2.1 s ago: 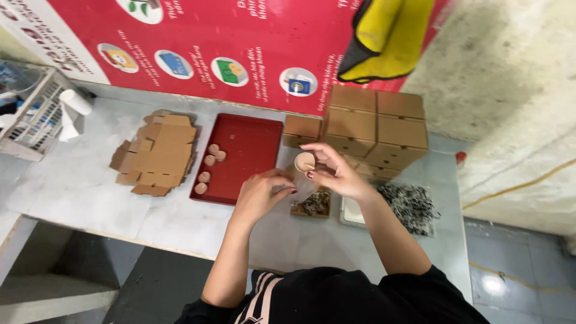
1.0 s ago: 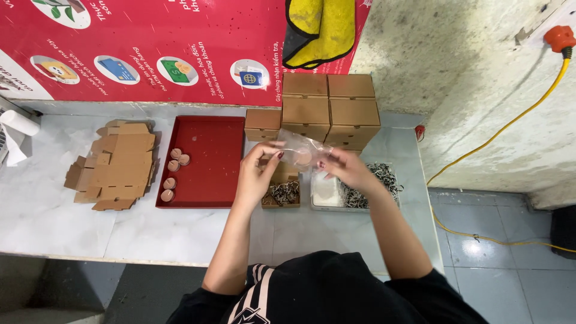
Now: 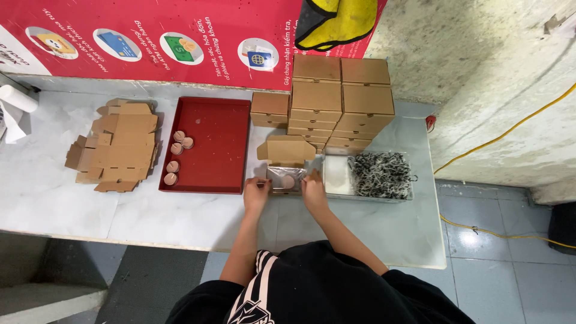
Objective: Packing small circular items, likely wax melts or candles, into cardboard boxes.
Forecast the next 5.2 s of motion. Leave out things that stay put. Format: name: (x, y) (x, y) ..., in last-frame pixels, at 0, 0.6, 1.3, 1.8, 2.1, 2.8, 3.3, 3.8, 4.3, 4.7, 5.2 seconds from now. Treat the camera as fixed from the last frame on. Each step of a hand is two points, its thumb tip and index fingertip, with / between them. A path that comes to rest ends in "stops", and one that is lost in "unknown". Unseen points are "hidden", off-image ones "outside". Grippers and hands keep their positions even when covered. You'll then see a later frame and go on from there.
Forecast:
round pink tealight candle: (288, 181) (282, 186) (276, 164) (316, 164) (319, 163) hidden hidden hidden hidden hidden hidden
small clear plastic bag: (286, 178) (281, 184) (274, 163) (313, 163) (317, 162) (308, 161) hidden hidden hidden hidden hidden
small brown cardboard box: (286, 178) (280, 183) (271, 167) (316, 165) (324, 162) (313, 156) (316, 155) (307, 155) (260, 166) (266, 148) (262, 142)
left hand: (269, 180)/(265, 181) (262, 186)/(255, 180) (233, 160)/(243, 145) (313, 193)/(281, 134) (316, 183)/(272, 136) (303, 171)/(277, 137) (306, 174)/(279, 135) (281, 164)/(269, 141) (245, 174)/(237, 168) (261, 165)/(248, 156) (262, 164)/(257, 154)
right hand: (303, 180)/(306, 180) (299, 184)/(301, 177) (309, 148)/(302, 136) (350, 146)/(341, 141) (351, 144)/(353, 136) (351, 153)/(341, 139) (331, 169)/(337, 136) (330, 165)/(333, 139) (275, 180)/(284, 169) (276, 156)/(269, 159) (274, 159)/(271, 158)

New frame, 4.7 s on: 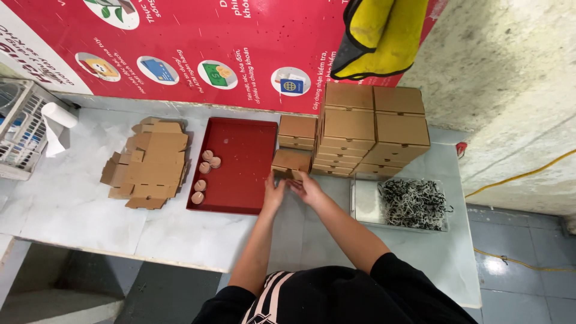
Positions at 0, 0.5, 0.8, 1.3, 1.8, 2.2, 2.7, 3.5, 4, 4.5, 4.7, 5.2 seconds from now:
small brown cardboard box: (291, 164) (286, 157) (278, 154) (278, 154) (278, 154) (278, 154) (278, 154) (278, 154) hidden hidden hidden hidden
stack of flat cardboard box blanks: (148, 164) (148, 164) (148, 164) (150, 162) (136, 161) (139, 160) (138, 161) (134, 163) (161, 168) (157, 158) (159, 157) (159, 144)
brown foldable cardboard box: hidden hidden hidden hidden (149, 151) (160, 154) (159, 158) (188, 185) (260, 150) (282, 166) (286, 165) (289, 178)
left hand: (284, 179)/(271, 170) (285, 178)/(279, 168) (209, 181)/(208, 174) (175, 185)/(173, 189) (145, 167)/(147, 170) (170, 174)/(175, 180) (169, 175)/(176, 175) (197, 187)/(196, 181) (175, 195)/(146, 201) (146, 181)/(118, 191) (146, 178)/(141, 183) (155, 164)/(148, 171)
right hand: (299, 171)/(292, 173) (296, 174)/(293, 172) (256, 178)/(255, 175) (191, 193)/(187, 185) (177, 183)/(176, 169) (177, 172)/(192, 157) (170, 170)/(179, 155) (205, 172)/(206, 155) (278, 152)/(282, 133) (299, 167)/(303, 151) (304, 166)/(308, 150) (308, 176)/(312, 159)

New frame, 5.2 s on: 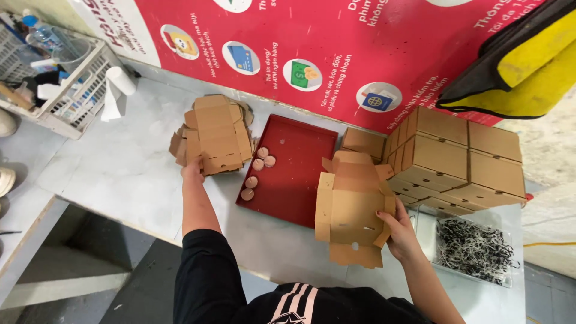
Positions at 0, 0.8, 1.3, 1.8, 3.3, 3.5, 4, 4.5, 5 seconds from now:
stack of flat cardboard box blanks: (214, 135) (290, 158) (299, 168) stops
brown foldable cardboard box: (355, 208) (361, 225) (371, 222) (385, 228) (390, 213) (386, 207) (373, 215) (357, 216) (379, 223)
left hand: (201, 153)/(190, 158) (269, 175)/(263, 172) (301, 197)/(289, 183) (390, 297)/(375, 221) (391, 258)/(365, 201) (374, 238)/(358, 198) (353, 222)/(359, 221) (345, 201)/(342, 203) (365, 205)/(353, 192)
right hand: (380, 213)/(384, 194) (390, 238)/(393, 213) (402, 242)/(411, 219) (411, 225)/(412, 209) (417, 239)/(423, 194) (409, 236)/(421, 196) (398, 225)/(395, 221) (431, 243)/(434, 234) (490, 236)/(495, 235)

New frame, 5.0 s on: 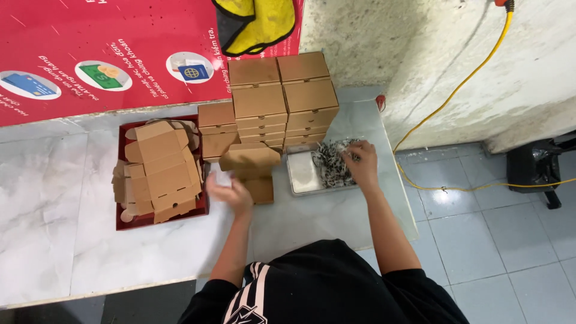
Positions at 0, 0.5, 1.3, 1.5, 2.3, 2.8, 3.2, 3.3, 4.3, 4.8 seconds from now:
handful of black and white shredded paper: hidden (333, 151) (253, 168) (253, 178) (251, 187) (256, 193) (261, 189) (262, 195) stops
small clear plastic bag: hidden hidden hidden hidden hidden hidden hidden hidden (287, 174) (271, 187)
left hand: (231, 179)/(212, 173) (331, 150)/(334, 142) (239, 162)/(242, 156) (239, 172)/(244, 164) (237, 193)/(239, 183) (237, 197)/(237, 185) (272, 212)/(262, 198) (273, 211)/(264, 198) (274, 176)/(278, 169) (271, 181)/(274, 177)
right hand: (344, 153)/(348, 150) (335, 157)/(348, 137) (332, 173)/(336, 147) (261, 202)/(258, 162) (259, 192)/(252, 177) (266, 193)/(258, 185) (309, 168)/(307, 161) (314, 170)/(320, 158) (294, 184)/(290, 180) (283, 189)/(280, 175)

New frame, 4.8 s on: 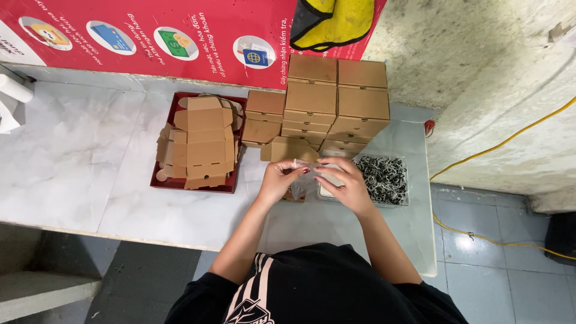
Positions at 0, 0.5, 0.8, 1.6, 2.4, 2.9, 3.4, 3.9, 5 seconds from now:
small clear plastic bag: (304, 176) (298, 185) (276, 173) (116, 143) (121, 138) (218, 155) (270, 164) (289, 156) (280, 180)
round pink tealight candle: (161, 176) (161, 176) (161, 176) (161, 176) (155, 166) (246, 152) (267, 159) (289, 166) (287, 186)
left hand: (304, 171)/(307, 168) (293, 181)/(294, 175) (262, 169)/(259, 167) (97, 155)/(99, 158) (109, 156)/(111, 154) (203, 163)/(205, 158) (263, 175)/(265, 168) (276, 156)/(279, 150) (265, 184)/(260, 183)
right hand: (316, 180)/(318, 166) (304, 184)/(307, 179) (290, 190)/(292, 188) (161, 185)/(152, 168) (155, 174)/(152, 157) (245, 164)/(240, 141) (274, 161)/(254, 152) (303, 157)/(302, 136) (294, 180)/(298, 175)

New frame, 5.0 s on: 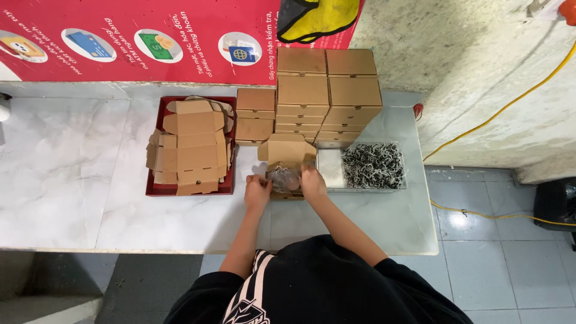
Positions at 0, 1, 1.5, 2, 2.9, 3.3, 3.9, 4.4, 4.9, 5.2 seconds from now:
brown foldable cardboard box: (286, 176) (261, 183) (249, 185) (257, 180) (257, 172) (263, 168) (266, 172) (263, 171) (256, 168) (245, 134)
handful of black and white shredded paper: (284, 180) (258, 183) (244, 184) (251, 179) (251, 175) (256, 170) hidden hidden hidden hidden
small clear plastic bag: (285, 177) (262, 187) (250, 188) (257, 184) (258, 177) (262, 170) hidden hidden hidden hidden
round pink tealight candle: (292, 183) (274, 188) (261, 188) (270, 184) (271, 175) (274, 168) hidden hidden hidden hidden
left hand: (270, 183)/(266, 182) (238, 185)/(243, 179) (214, 187)/(227, 179) (222, 182)/(234, 172) (222, 187)/(217, 167) (224, 176)/(224, 158) (232, 179)/(231, 158) (250, 181)/(233, 156) (238, 174)/(235, 167) (229, 139)/(224, 132)
right hand: (299, 176)/(304, 171) (284, 178)/(283, 167) (277, 175)/(276, 155) (275, 166)/(273, 157) (299, 151)/(288, 145) (303, 153)/(292, 142) (303, 161)/(288, 143) (290, 174)/(282, 159) (276, 174)/(284, 160) (272, 183)/(275, 176)

